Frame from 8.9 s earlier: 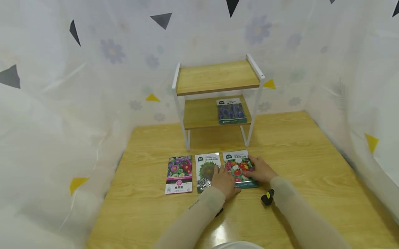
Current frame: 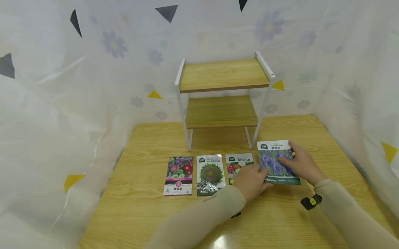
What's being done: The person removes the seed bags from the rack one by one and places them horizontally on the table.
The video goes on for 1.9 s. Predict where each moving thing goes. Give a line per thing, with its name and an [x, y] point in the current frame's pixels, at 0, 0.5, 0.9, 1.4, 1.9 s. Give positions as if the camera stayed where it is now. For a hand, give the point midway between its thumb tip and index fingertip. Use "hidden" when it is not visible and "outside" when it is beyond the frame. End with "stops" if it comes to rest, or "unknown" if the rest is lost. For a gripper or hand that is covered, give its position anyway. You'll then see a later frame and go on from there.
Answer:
lavender seed packet: [277, 163] [278, 170] [275, 173] stops
left hand: [273, 177] [275, 188] [273, 192] [273, 191] [273, 183]
right hand: [285, 149] [283, 158] stops

